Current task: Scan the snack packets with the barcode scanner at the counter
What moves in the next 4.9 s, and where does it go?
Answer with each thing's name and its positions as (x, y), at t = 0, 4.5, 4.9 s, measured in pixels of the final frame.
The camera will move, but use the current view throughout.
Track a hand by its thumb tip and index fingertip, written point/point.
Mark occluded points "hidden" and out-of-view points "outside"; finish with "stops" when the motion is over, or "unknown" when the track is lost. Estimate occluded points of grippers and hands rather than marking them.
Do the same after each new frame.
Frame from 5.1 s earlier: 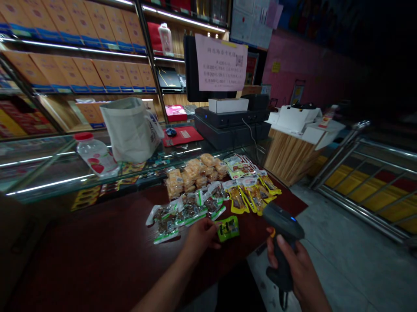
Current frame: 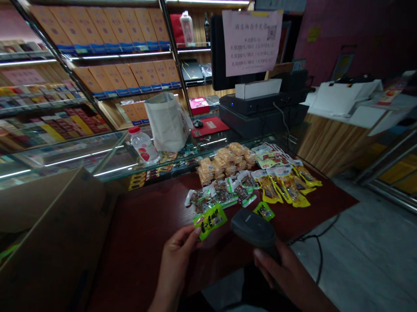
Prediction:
green sausage snack packet: (210, 221) (242, 216) (242, 216)
green sausage snack packet: hidden (112, 248) (208, 255)
left hand: (202, 229)/(200, 227) (101, 262)/(107, 251) (199, 256)/(206, 249)

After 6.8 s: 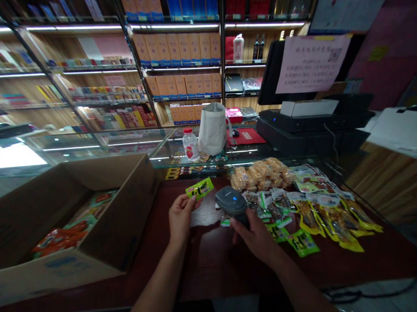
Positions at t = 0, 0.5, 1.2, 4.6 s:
black handheld barcode scanner: (232, 205) (227, 209) hidden (223, 222)
green sausage snack packet: (200, 189) (201, 191) (215, 198) (288, 229)
left hand: (198, 195)/(194, 195) (199, 198)/(196, 197) (213, 204)/(209, 203) unknown

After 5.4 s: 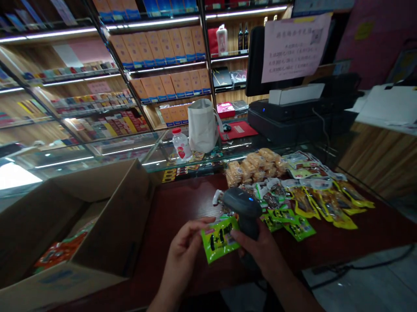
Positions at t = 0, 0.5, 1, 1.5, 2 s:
black handheld barcode scanner: (243, 209) (253, 207) (234, 220) (231, 219) (284, 198)
green sausage snack packet: (220, 238) (217, 222) (197, 201) (198, 200) (235, 201)
left hand: (206, 230)/(207, 231) (212, 229)/(207, 230) (192, 210)/(188, 207) (192, 209)/(189, 206) (230, 207)/(224, 207)
right hand: (231, 230)/(237, 223) (242, 223)/(246, 227) (230, 236)/(230, 225) (229, 235)/(228, 225) (285, 209)/(284, 217)

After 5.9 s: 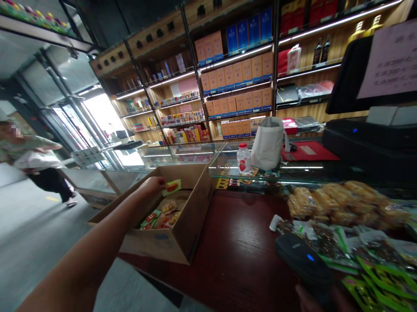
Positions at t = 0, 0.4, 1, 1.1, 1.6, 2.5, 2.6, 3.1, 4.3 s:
black handheld barcode scanner: hidden (316, 263) (360, 275) (372, 277) (376, 292) (382, 293) (403, 307) outside outside
green sausage snack packet: (171, 186) (231, 214) (316, 293) (320, 290) (313, 294) (316, 275) (306, 253) (314, 240) (360, 247)
left hand: (172, 188)/(166, 189) (219, 219)/(216, 222) (275, 282)/(276, 266) (276, 273)/(276, 263) (299, 281)/(295, 280) (306, 279)/(297, 275) (295, 260)/(286, 258) (304, 249)/(291, 246) (345, 252)/(328, 246)

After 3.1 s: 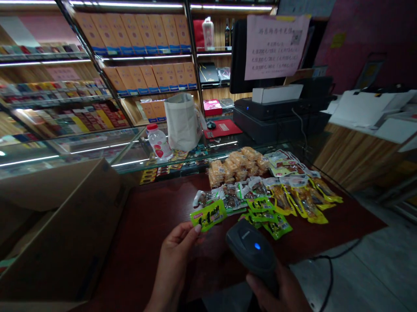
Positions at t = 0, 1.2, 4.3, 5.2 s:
black handheld barcode scanner: (252, 250) (289, 232) (227, 245) (242, 233)
green sausage snack packet: (208, 215) (239, 204) (249, 205) (249, 205)
green sausage snack packet: hidden hidden (144, 244) (208, 255)
left hand: (203, 227)/(198, 226) (235, 211)/(227, 210) (133, 241)/(143, 225) (204, 259)/(197, 258)
right hand: (246, 273)/(250, 269) (279, 245)/(279, 259) (222, 262)/(228, 261) (230, 254)/(235, 253)

